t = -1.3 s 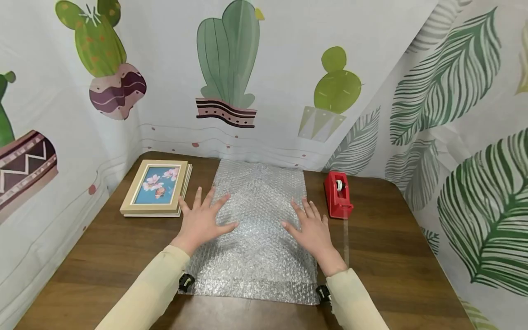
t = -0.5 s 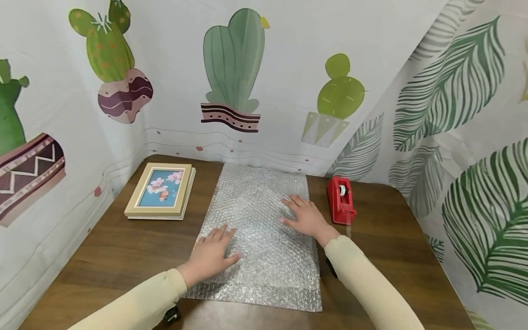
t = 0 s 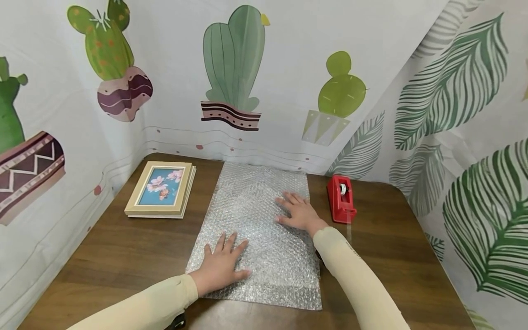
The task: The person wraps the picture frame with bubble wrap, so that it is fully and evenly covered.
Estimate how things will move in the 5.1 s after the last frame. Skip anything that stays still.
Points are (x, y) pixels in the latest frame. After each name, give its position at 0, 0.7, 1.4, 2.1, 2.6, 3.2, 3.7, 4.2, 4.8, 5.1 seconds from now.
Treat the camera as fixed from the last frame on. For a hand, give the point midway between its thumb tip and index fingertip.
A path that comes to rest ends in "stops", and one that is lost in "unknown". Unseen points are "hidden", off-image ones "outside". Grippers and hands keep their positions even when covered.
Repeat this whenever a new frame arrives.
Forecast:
bubble wrap sheet: (259, 234) (258, 233) (254, 238) (251, 240) (249, 242) (249, 242) (249, 242) (245, 243) stops
left hand: (249, 259) (246, 264) (236, 266) (229, 265) (221, 265) (217, 267) (219, 267) (194, 217) (133, 186) (127, 189)
right hand: (278, 209) (278, 212) (279, 218) (278, 224) (276, 229) (275, 233) (281, 231) (289, 208) (245, 189) (226, 198)

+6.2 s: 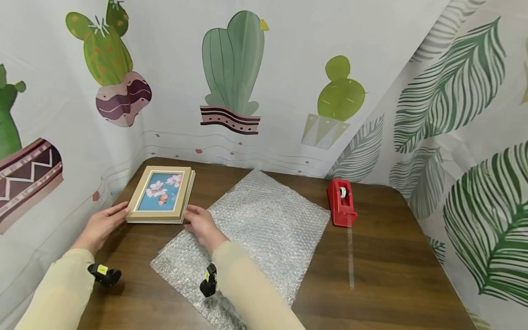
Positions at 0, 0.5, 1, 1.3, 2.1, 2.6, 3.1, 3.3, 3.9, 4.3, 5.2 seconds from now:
wooden picture frame with flower print: (161, 192) (161, 192) (160, 193) (160, 194) (160, 191) (169, 192) (190, 195) (200, 197) (233, 212) (244, 218) (254, 229)
left hand: (128, 206) (129, 209) (129, 209) (128, 211) (130, 207) (140, 211) (161, 213) (168, 218) (202, 233) (215, 240) (227, 249)
right hand: (185, 210) (182, 212) (178, 211) (179, 210) (181, 210) (192, 214) (215, 218) (224, 221) (257, 237) (269, 243) (279, 254)

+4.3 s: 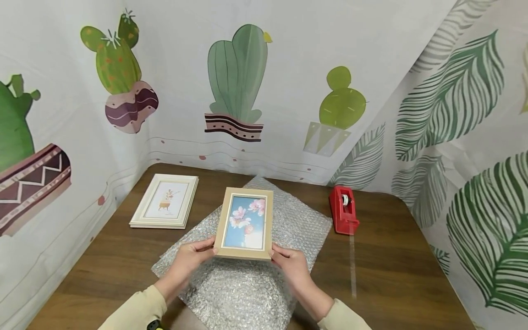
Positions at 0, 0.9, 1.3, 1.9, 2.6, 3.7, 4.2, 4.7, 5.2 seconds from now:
bubble wrap sheet: (247, 258) (247, 258) (247, 258) (247, 258) (247, 258) (246, 254) (246, 253) (246, 243) (246, 240)
wooden picture frame with flower print: (246, 223) (256, 234) stops
left hand: (217, 245) (229, 254) (230, 256) (230, 257) (228, 241) (234, 245) (234, 242) (237, 230) (237, 228)
right hand: (271, 249) (281, 260) (280, 261) (278, 262) (275, 286) (277, 301) (274, 285) (270, 255) (270, 241)

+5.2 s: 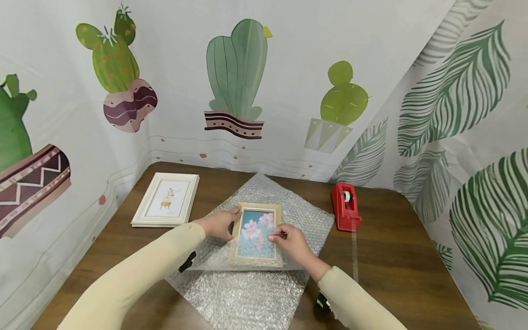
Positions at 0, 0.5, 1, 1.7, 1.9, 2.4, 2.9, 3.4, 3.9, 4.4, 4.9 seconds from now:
left hand: (239, 226) (238, 227) (239, 228) (244, 226) (258, 245) (262, 256) stops
right hand: (271, 239) (272, 237) (271, 239) (271, 234) (271, 234) (271, 234) (277, 210) (286, 192) (285, 189) (265, 185) (262, 185)

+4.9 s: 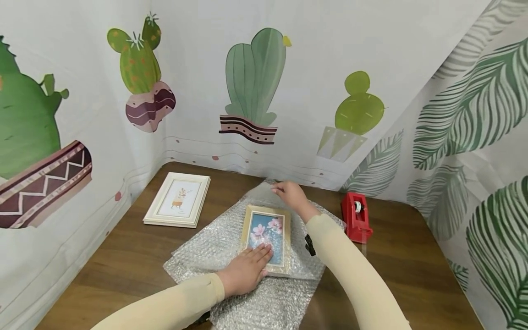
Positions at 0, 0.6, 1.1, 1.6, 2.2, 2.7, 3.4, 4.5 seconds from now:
right hand: (273, 190) (276, 209) (271, 228) (268, 236) (273, 242) (274, 246) (289, 227) (311, 278)

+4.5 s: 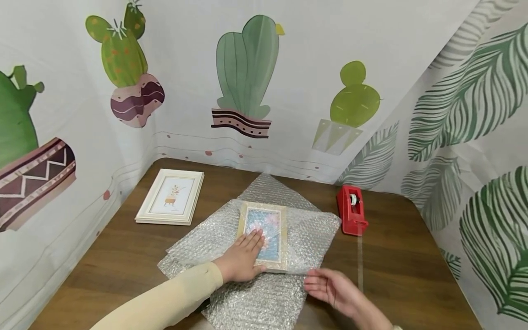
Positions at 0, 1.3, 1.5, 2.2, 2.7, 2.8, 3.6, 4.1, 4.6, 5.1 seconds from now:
bubble wrap sheet: hidden (253, 240) (253, 240) (252, 240) (247, 240) (247, 240) (243, 239) stops
right hand: (308, 273) (318, 215) (319, 215) (311, 191) (278, 195) (274, 196) (252, 205) (260, 214) (257, 214) (264, 215)

